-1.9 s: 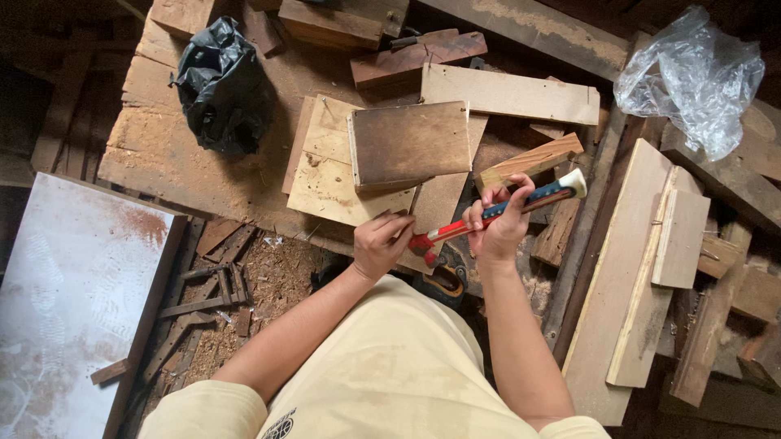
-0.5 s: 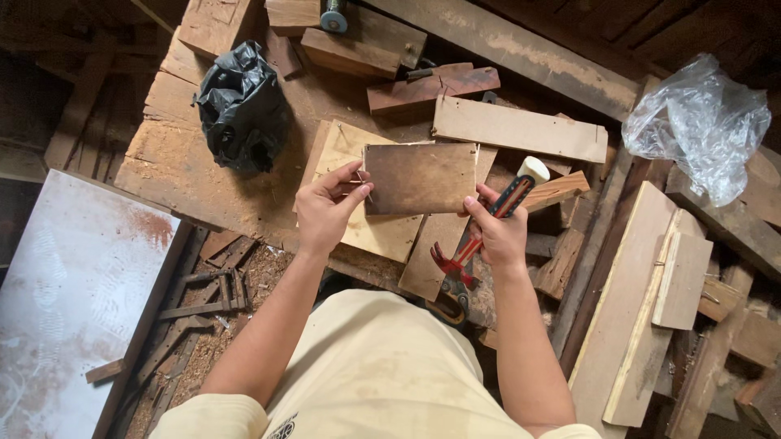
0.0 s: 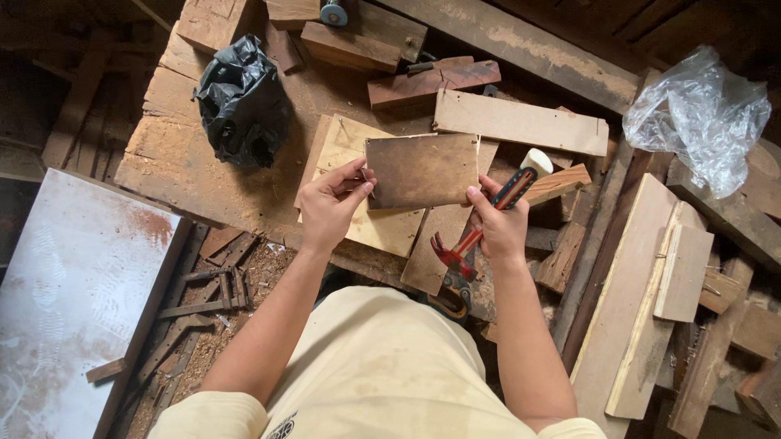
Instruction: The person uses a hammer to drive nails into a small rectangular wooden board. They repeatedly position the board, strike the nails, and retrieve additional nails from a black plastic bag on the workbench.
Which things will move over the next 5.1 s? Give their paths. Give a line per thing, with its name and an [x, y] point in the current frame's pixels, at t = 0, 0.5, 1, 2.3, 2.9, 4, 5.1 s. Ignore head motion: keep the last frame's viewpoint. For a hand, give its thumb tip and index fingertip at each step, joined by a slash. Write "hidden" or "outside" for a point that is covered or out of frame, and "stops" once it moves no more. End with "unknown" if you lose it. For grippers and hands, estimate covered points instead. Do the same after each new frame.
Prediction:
red claw hammer: [482, 222] [481, 222] [483, 224] [483, 222] [483, 222] [483, 223] [461, 242]
small metal nail: [366, 176] [366, 176] hidden hidden hidden hidden [376, 197]
left hand: [368, 187]/[362, 160] [369, 183]/[362, 156] [371, 192]/[375, 175] [372, 194]/[376, 183] [374, 195]/[377, 183] [376, 198]/[378, 186] [379, 199]/[376, 194]
right hand: [473, 191]/[477, 176] [471, 193]/[474, 178] [471, 193]/[476, 178] [471, 192]/[478, 178] [470, 191]/[476, 177] [472, 191]/[479, 176] [481, 266]/[499, 250]

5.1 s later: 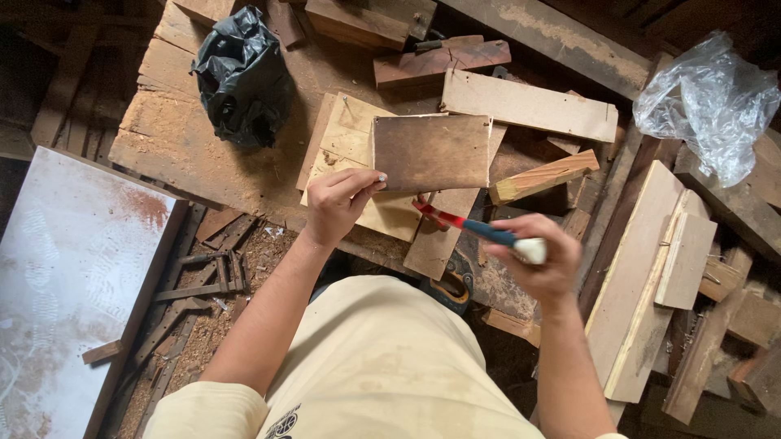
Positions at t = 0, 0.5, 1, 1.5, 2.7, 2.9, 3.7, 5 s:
red claw hammer: [469, 226] [495, 237] [483, 270] [440, 235] [468, 237] [435, 242] [478, 237] [473, 221]
left hand: [385, 180]/[382, 175] [384, 181]/[379, 176] [384, 181]/[378, 176] [385, 183]/[377, 178] [383, 185]/[380, 177] [381, 185]/[381, 175] [385, 187]/[381, 181] [396, 207]/[401, 124]
right hand: [489, 250]/[508, 234] [544, 279]/[526, 251] [501, 297]/[500, 268] [448, 273]/[454, 239] [464, 277]/[463, 247] [443, 277]/[447, 254] [467, 276]/[466, 246] [471, 265]/[471, 240]

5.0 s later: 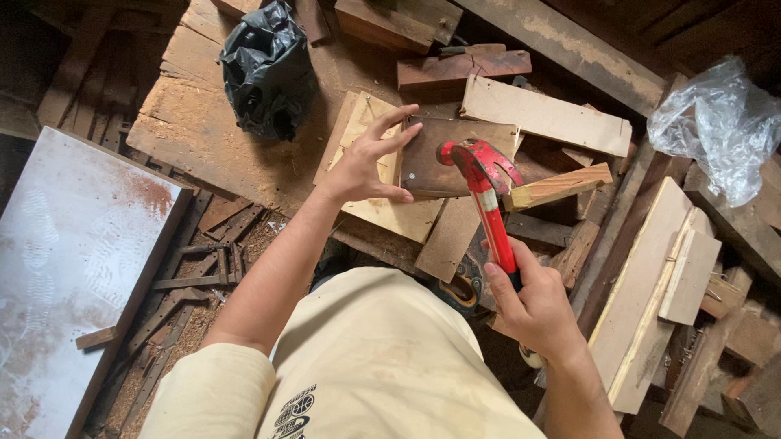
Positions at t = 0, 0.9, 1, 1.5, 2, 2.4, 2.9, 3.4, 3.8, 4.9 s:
red claw hammer: [493, 224] [492, 228] [492, 228] [474, 234] [492, 246] [528, 251] [540, 228] [469, 238] [522, 236] [547, 150]
left hand: [414, 207]/[423, 127] [411, 198]/[424, 129] [411, 198]/[424, 129] [411, 188]/[426, 128] [409, 191]/[425, 132] [409, 191]/[427, 134] [412, 203]/[427, 132] [409, 201]/[426, 131] [409, 213]/[418, 109] [416, 196]/[427, 111]
right hand: [489, 267]/[490, 243] [488, 269]/[491, 246] [488, 269]/[490, 246] [475, 275]/[479, 252] [486, 283]/[486, 255] [496, 277]/[495, 263] [518, 269]/[513, 258] [467, 273]/[467, 259] [507, 279]/[501, 258] [498, 182]/[528, 171]

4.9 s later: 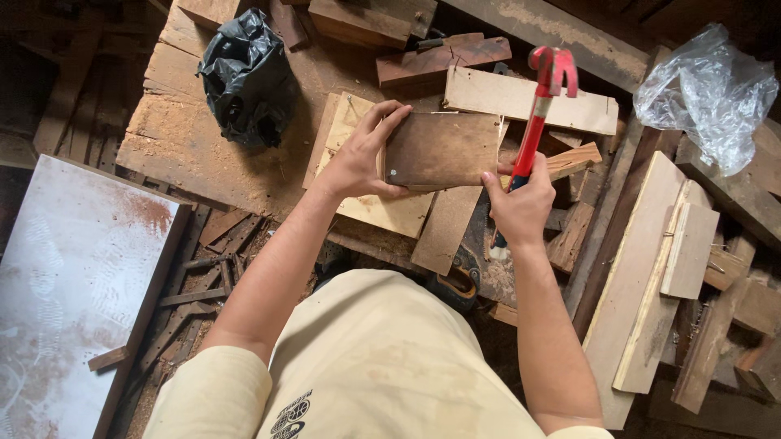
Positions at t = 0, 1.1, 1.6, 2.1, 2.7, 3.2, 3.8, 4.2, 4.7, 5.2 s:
red claw hammer: [531, 137] [455, 227] [464, 218] [466, 215] [476, 226] [472, 219] [467, 156] [446, 126] [440, 125] [467, 194]
small wooden box with dark board top: [442, 150] [440, 149] [441, 149] [437, 149] [422, 118] [392, 118] stops
left hand: [404, 192]/[408, 107] [409, 194]/[398, 108] [407, 193]/[398, 110] [408, 192]/[397, 108] [400, 191]/[383, 124] [403, 193]/[382, 153] [354, 129]/[342, 103] [359, 141]/[352, 111] [360, 147]/[354, 113] [405, 133]/[409, 95]
right hand: [485, 172]/[514, 160] [461, 252]/[460, 240] [470, 247]/[475, 238] [470, 247]/[470, 241] [477, 257]/[476, 245] [473, 249]/[471, 240] [438, 196]/[453, 163] [421, 161]/[431, 143] [420, 158]/[428, 145] [464, 228]/[460, 215]

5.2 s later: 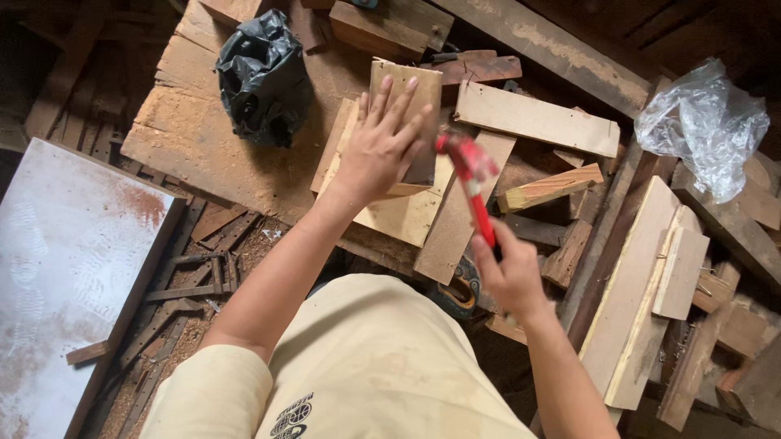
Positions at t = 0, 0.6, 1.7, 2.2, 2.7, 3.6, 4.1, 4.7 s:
red claw hammer: [477, 205] [492, 236] [514, 244] [469, 236] [508, 240] [480, 238] [481, 240] [476, 245]
small wooden box with dark board top: [403, 126] [404, 127] [406, 127] [407, 125] [413, 125] [457, 167] [458, 171] [449, 183]
left hand: [418, 142]/[424, 106] [417, 147]/[424, 114] [412, 146]/[421, 114] [412, 145]/[423, 113] [450, 158]/[395, 85] [414, 198]/[455, 127] [422, 206]/[461, 131] [298, 159]/[290, 147]
right hand: [473, 238]/[468, 226] [496, 272]/[504, 259] [494, 272]/[500, 263] [467, 264]/[480, 255] [498, 261]/[492, 265] [470, 260]/[475, 261] [471, 258]/[477, 257] [466, 235]/[478, 236]

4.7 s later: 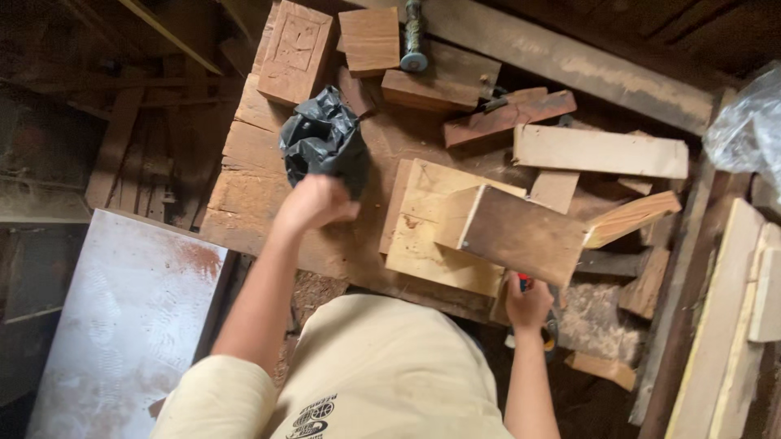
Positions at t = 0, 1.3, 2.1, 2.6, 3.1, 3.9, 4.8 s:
red claw hammer: [525, 282] [347, 176] [369, 156] [374, 176] [547, 239] [575, 249] [570, 239]
small wooden box with dark board top: [520, 234] [520, 234] [520, 234] [520, 234] [528, 248] [537, 250] [532, 245]
small metal nail: hidden hidden hidden [324, 186] [473, 205] [506, 203] [495, 202]
left hand: [358, 211]/[348, 198] [307, 189]/[314, 156] [332, 156]/[338, 155] [316, 197]/[319, 186] [467, 210]/[476, 199] [504, 211]/[506, 191] [494, 213]/[494, 194]
right hand: [514, 272]/[526, 272] [331, 198]/[335, 190] [352, 169]/[353, 158] [349, 193]/[360, 195] [482, 245]/[508, 253] [527, 261]/[549, 262] [550, 250]/[559, 242]

